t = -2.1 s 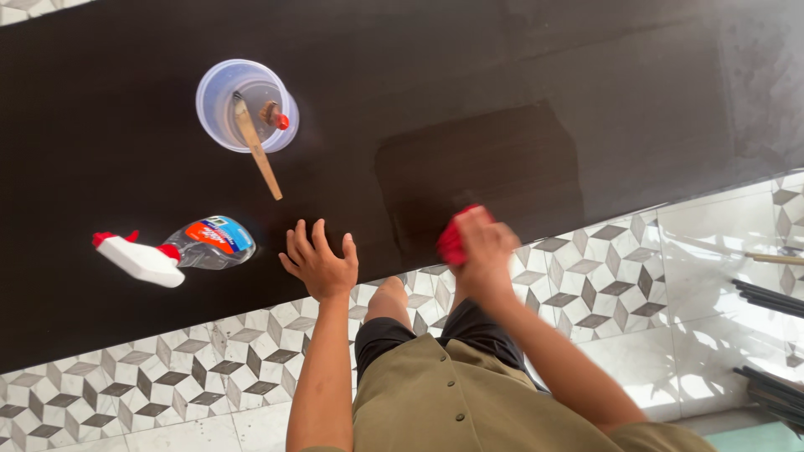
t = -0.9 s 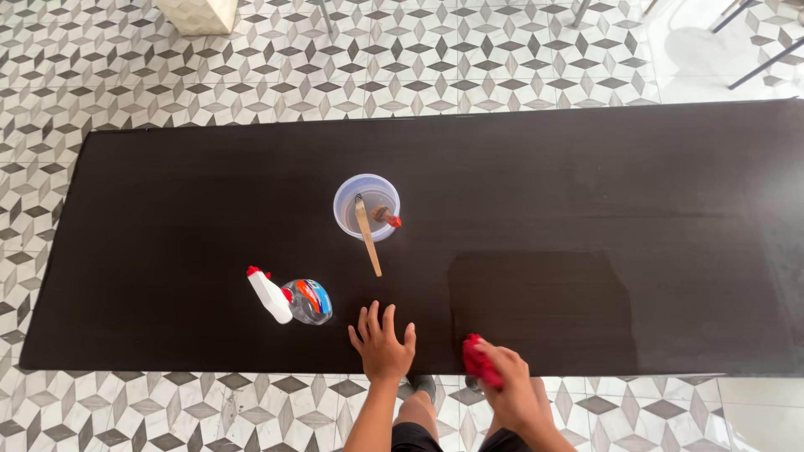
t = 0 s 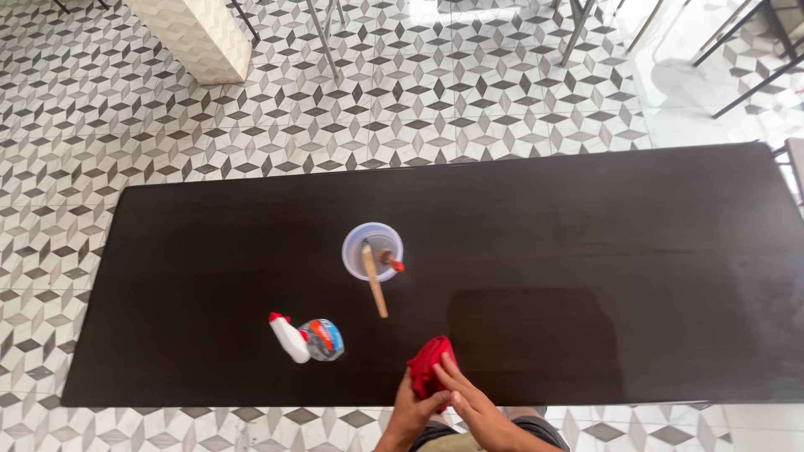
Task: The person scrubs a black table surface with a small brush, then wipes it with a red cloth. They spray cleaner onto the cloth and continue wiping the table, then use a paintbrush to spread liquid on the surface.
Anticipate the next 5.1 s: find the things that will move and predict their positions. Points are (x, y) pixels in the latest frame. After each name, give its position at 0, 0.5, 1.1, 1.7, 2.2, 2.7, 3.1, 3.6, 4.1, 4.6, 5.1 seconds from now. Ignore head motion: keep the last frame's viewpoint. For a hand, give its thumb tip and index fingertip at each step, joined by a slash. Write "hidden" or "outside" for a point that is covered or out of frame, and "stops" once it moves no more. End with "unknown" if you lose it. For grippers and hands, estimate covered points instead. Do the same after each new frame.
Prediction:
folded red cloth: (431, 367) (498, 367) (493, 377) (478, 368) (549, 317) (473, 320) (471, 376) (547, 378) (493, 356) (505, 334) (516, 342)
left hand: (448, 390)/(435, 359) (505, 378)/(481, 358) (534, 385)/(494, 362) (510, 387)/(479, 349) (588, 342)/(556, 303) (497, 335)/(483, 306) (500, 393)/(485, 361) (573, 395)/(557, 364) (522, 362)/(486, 343) (530, 334)/(502, 314) (535, 349)/(515, 323)
right hand: (455, 394)/(439, 368) (631, 336)/(639, 316) (640, 342)/(660, 315) (644, 346)/(663, 317) (637, 344)/(656, 316) (638, 338)/(657, 311) (634, 332)/(654, 307) (628, 329)/(645, 302) (641, 382)/(649, 337) (644, 381)/(648, 338) (633, 376)/(641, 335)

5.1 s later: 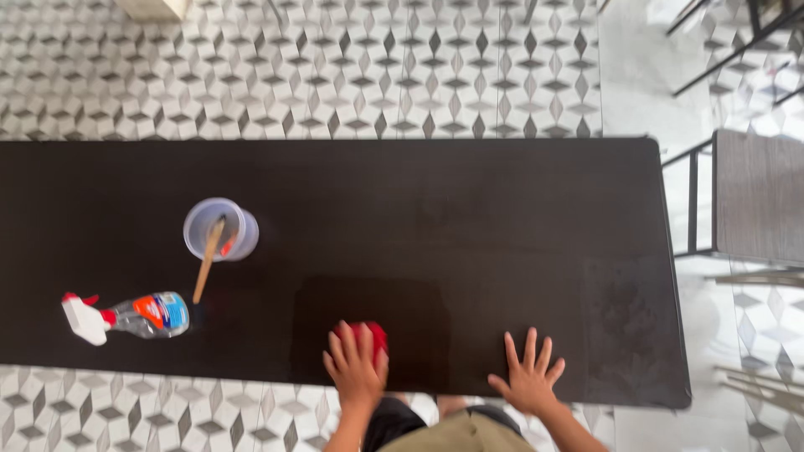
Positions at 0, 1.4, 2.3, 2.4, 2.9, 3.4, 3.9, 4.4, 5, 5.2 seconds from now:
folded red cloth: (362, 345) (422, 338) (312, 302) (311, 300) (350, 332) (314, 369) (304, 372) (283, 371) (291, 370) (292, 375)
left hand: (382, 352)/(363, 326) (447, 346)/(431, 317) (336, 302)/(314, 281) (337, 303)/(315, 282) (356, 344)/(347, 317) (291, 370)/(303, 347) (289, 403)/(304, 371) (262, 375)/(274, 357) (267, 419)/(278, 378) (254, 394)/(267, 371)
right hand: (490, 379)/(509, 338) (488, 401)/(510, 356) (489, 400)/(511, 356) (489, 398)/(510, 355) (488, 380)/(507, 337) (388, 370)/(390, 341) (303, 383)/(323, 351) (292, 378)/(321, 347) (304, 371)/(315, 350) (303, 381)/(315, 354)

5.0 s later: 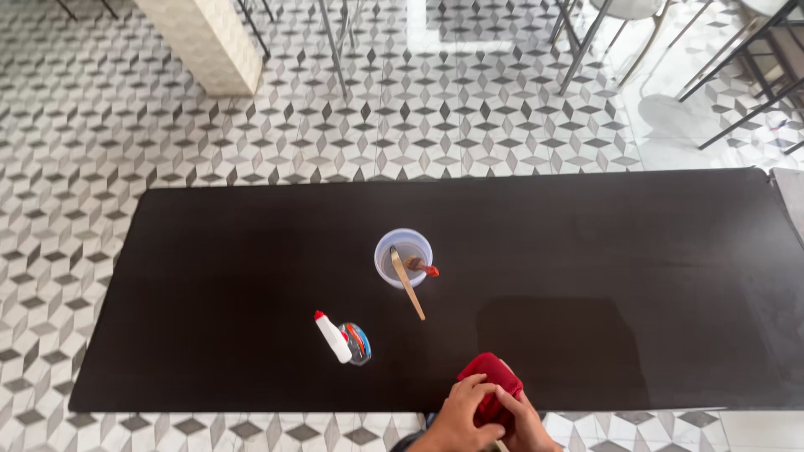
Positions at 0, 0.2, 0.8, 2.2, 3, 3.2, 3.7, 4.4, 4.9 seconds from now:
folded red cloth: (491, 384) (494, 389) (570, 358) (522, 381) (523, 379) (507, 368) (510, 378) (539, 334) (600, 331)
left hand: (499, 428)/(495, 389) (479, 404)/(479, 383) (436, 417)/(434, 391) (443, 394)/(438, 374) (443, 396)/(439, 376) (442, 385)/(437, 366) (446, 380)/(440, 364) (438, 381)/(432, 363) (436, 385)/(430, 367)
right hand: (499, 386)/(491, 371) (499, 396)/(494, 374) (561, 384)/(567, 362) (515, 407)/(510, 364) (511, 401)/(522, 362) (491, 390)/(504, 356) (490, 395)/(499, 360) (535, 345)/(539, 318) (575, 335)/(592, 313)

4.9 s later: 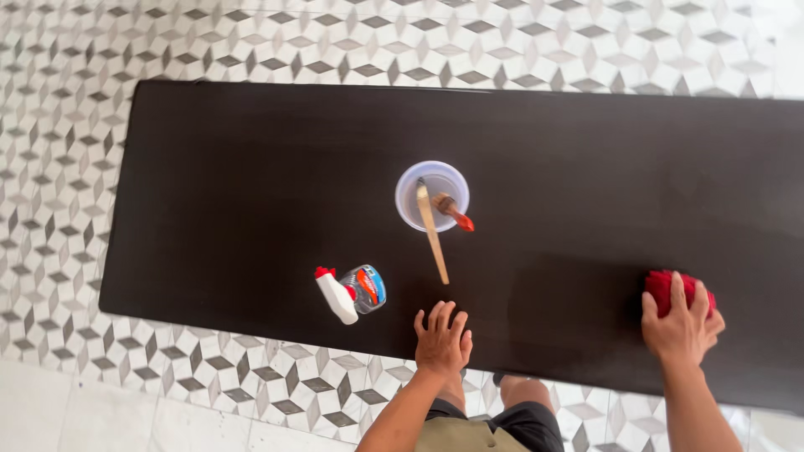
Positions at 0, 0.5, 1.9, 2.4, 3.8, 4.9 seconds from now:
folded red cloth: (678, 295) (603, 283) (693, 305) (592, 321) (574, 377) (414, 310)
left hand: (468, 333)/(464, 315) (478, 338)/(474, 319) (465, 354)/(461, 332) (474, 359)/(470, 339) (570, 377)/(557, 362) (439, 296)/(407, 275)
right hand: (643, 296)/(672, 273) (575, 288)/(594, 263) (661, 308)/(689, 283) (558, 334)/(583, 302) (647, 340)/(632, 329) (721, 360)/(706, 344)

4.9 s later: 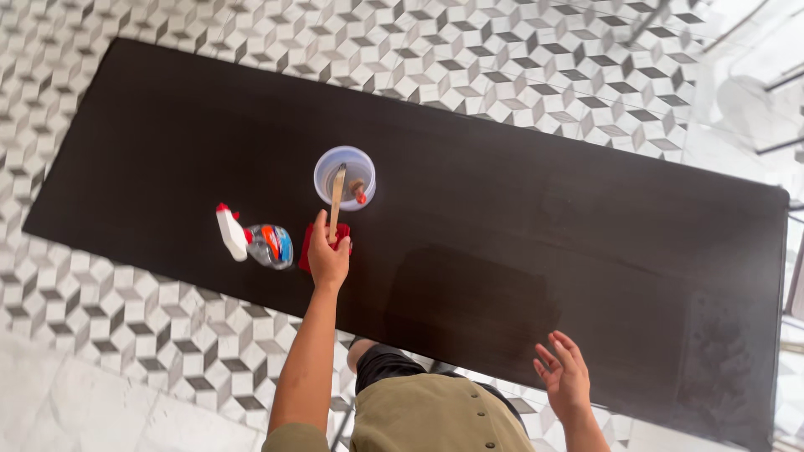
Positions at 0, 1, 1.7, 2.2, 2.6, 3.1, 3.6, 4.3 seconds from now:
long wooden-handled paintbrush: (337, 202) (337, 202) (337, 202) (329, 189) (326, 194) (321, 197) (324, 202) (329, 206)
left hand: (348, 240)/(325, 214) (297, 281)/(305, 258) (260, 274)/(255, 258) (266, 285)/(259, 265) (267, 284)/(267, 256) (266, 285)/(267, 256) (272, 281)/(271, 253) (274, 283)/(269, 256)
right hand: (560, 344)/(556, 333) (321, 264)/(320, 234) (340, 228)/(350, 211) (313, 204)/(320, 200) (323, 202)/(319, 190) (321, 213)/(312, 201) (320, 211)/(311, 203) (320, 226)/(315, 212)

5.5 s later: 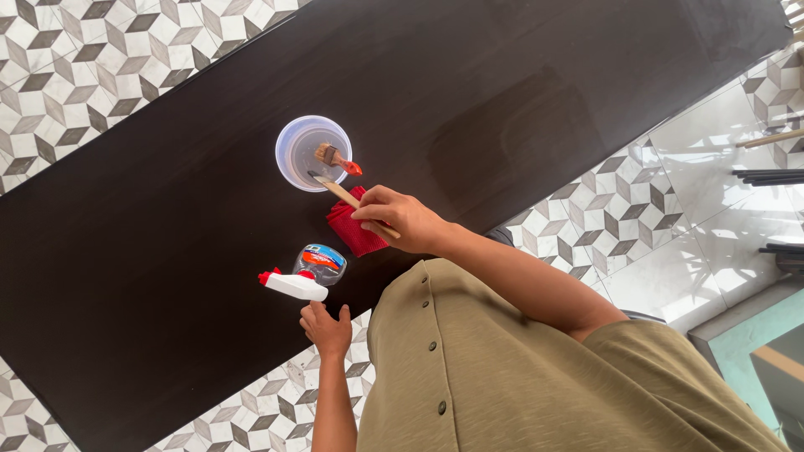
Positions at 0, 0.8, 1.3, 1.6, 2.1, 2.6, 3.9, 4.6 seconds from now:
folded red cloth: (358, 222) (358, 222) (358, 222) (358, 222) (358, 222) (382, 235) (510, 118) (535, 121)
spray bottle with white and red trigger: (309, 272) (309, 272) (309, 272) (309, 272) (310, 279) (324, 305) (512, 239) (386, 311)
long wooden-handled paintbrush: (353, 203) (344, 183) (338, 190) (338, 186) (341, 192) stops
left hand: (346, 310)/(324, 305) (347, 310)/(322, 297) (345, 308)/(325, 306) (344, 309)/(323, 306) (343, 278)/(267, 282) (329, 298)/(295, 285) (517, 237)/(508, 189) (379, 288)/(329, 269)
right hand: (364, 227)/(355, 219) (384, 213)/(380, 180) (358, 218)/(349, 198) (359, 215)/(347, 192) (379, 213)/(382, 187) (386, 246)/(386, 224) (525, 104)/(509, 82) (554, 109)/(538, 86)

